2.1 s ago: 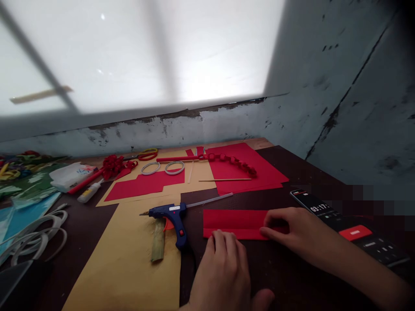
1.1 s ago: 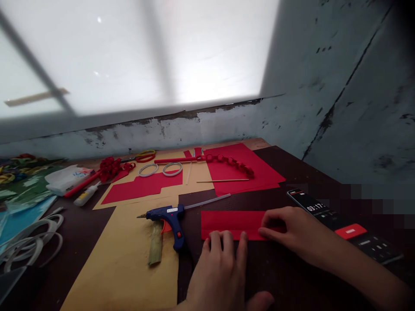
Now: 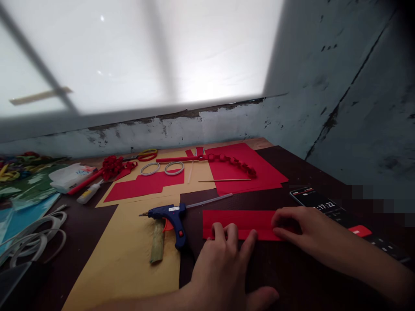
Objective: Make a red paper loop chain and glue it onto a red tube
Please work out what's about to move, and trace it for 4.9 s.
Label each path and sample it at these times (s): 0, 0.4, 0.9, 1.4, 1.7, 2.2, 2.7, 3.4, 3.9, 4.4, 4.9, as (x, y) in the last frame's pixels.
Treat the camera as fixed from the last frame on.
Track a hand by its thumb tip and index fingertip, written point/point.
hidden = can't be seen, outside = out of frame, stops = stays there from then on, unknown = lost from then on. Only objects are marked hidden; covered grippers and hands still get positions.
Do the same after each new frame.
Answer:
left hand: (281, 298)/(256, 229) (284, 303)/(257, 230) (288, 301)/(259, 228) (292, 303)/(259, 228) (290, 299)/(259, 227) (288, 299)/(259, 228) (289, 302)/(258, 228) (288, 302)/(257, 229) (289, 304)/(256, 230) (280, 309)/(234, 236) (253, 283)/(223, 247)
right hand: (275, 227)/(273, 231) (278, 229)/(274, 230) (287, 232)/(283, 231) (298, 260)/(273, 241) (298, 260)/(273, 240) (297, 260)/(275, 242) (296, 258)/(275, 240) (311, 260)/(296, 237) (285, 256)/(258, 235) (284, 255)/(258, 239) (306, 251)/(286, 239)

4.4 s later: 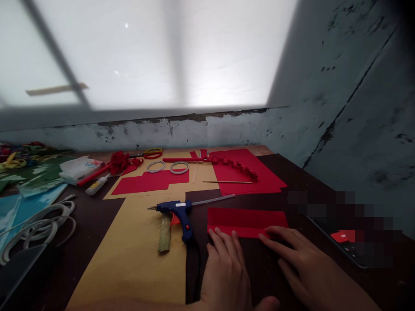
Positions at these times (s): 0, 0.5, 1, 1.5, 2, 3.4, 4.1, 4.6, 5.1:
left hand: (277, 299)/(235, 233) (253, 274)/(225, 243) (242, 245)/(238, 240) (232, 246)/(234, 244) (218, 252)/(225, 244) (209, 222)/(209, 224) (209, 223)/(208, 221) stops
right hand: (282, 251)/(258, 236) (302, 249)/(283, 238) (280, 237)/(271, 238) (261, 234)/(251, 237) (266, 230)/(256, 238) (234, 227)/(240, 236) (233, 226)/(239, 231) (227, 224)/(232, 228) (226, 225)/(232, 228)

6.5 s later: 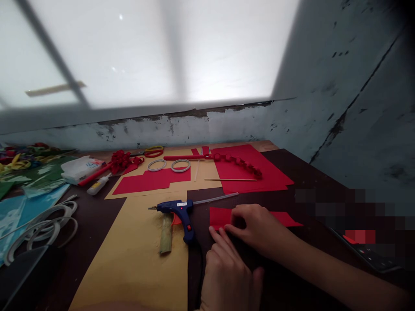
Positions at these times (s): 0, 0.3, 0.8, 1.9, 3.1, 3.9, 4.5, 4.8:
left hand: (250, 264)/(225, 231) (248, 259)/(226, 231) (253, 264)/(228, 232) (256, 268)/(237, 228) (253, 266)/(238, 228) (266, 274)/(250, 229) (270, 273)/(252, 229) (270, 270)/(256, 230)
right hand: (228, 224)/(236, 229) (228, 225)/(235, 229) (241, 226)/(245, 231) (248, 226)/(251, 230) (248, 227)/(253, 232) (264, 226)/(268, 231) (264, 226)/(267, 228) (269, 227)/(274, 231)

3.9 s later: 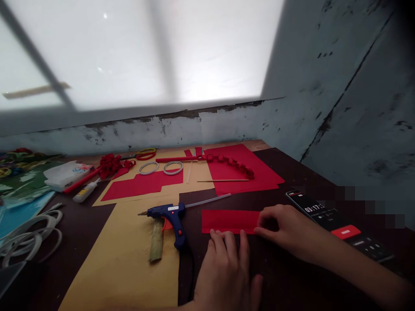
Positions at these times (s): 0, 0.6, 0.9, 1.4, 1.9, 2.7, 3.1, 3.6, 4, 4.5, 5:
left hand: (259, 276)/(243, 230) (261, 275)/(244, 231) (261, 272)/(248, 232) (277, 289)/(258, 233) (278, 287)/(258, 231) (282, 282)/(264, 231) (286, 278)/(265, 229) stops
right hand: (255, 227)/(260, 232) (255, 227)/(259, 229) (261, 228)/(265, 232) (268, 227)/(269, 233) (269, 228)/(271, 233) (279, 226)/(276, 229) (281, 226)/(278, 229) (280, 227)/(278, 231) (286, 225)/(281, 229) (287, 226)/(281, 230) (289, 231)/(273, 232)

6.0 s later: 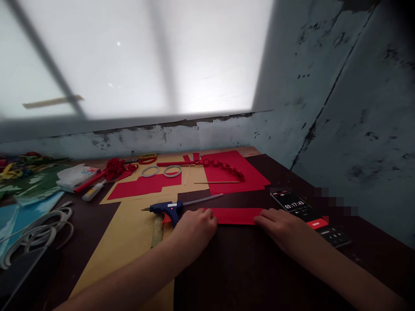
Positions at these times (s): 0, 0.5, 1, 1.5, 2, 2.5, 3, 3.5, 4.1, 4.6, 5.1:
left hand: (206, 227)/(209, 231) (211, 217)/(212, 222) (219, 229)/(230, 227) (201, 234)/(206, 229) (234, 239)/(227, 217) (218, 229)/(206, 228) (226, 233)/(210, 204) (222, 233)/(199, 215) (181, 235)/(180, 219) (163, 243)/(157, 227) (162, 243)/(159, 234)
right hand: (268, 223)/(258, 228) (259, 216)/(254, 222) (251, 227)/(233, 222) (278, 230)/(263, 225) (249, 233)/(236, 220) (267, 230)/(257, 228) (271, 232)/(257, 224) (270, 231)/(258, 225) (271, 232)/(257, 224) stops

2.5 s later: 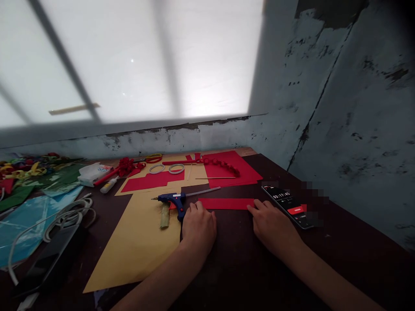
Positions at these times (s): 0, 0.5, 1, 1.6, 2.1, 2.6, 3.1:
left hand: (215, 213)/(205, 214) (221, 215)/(209, 193) (218, 216)/(200, 203) (185, 216)/(184, 205) (170, 224)/(165, 213) (170, 224)/(166, 218) (174, 222)/(167, 218)

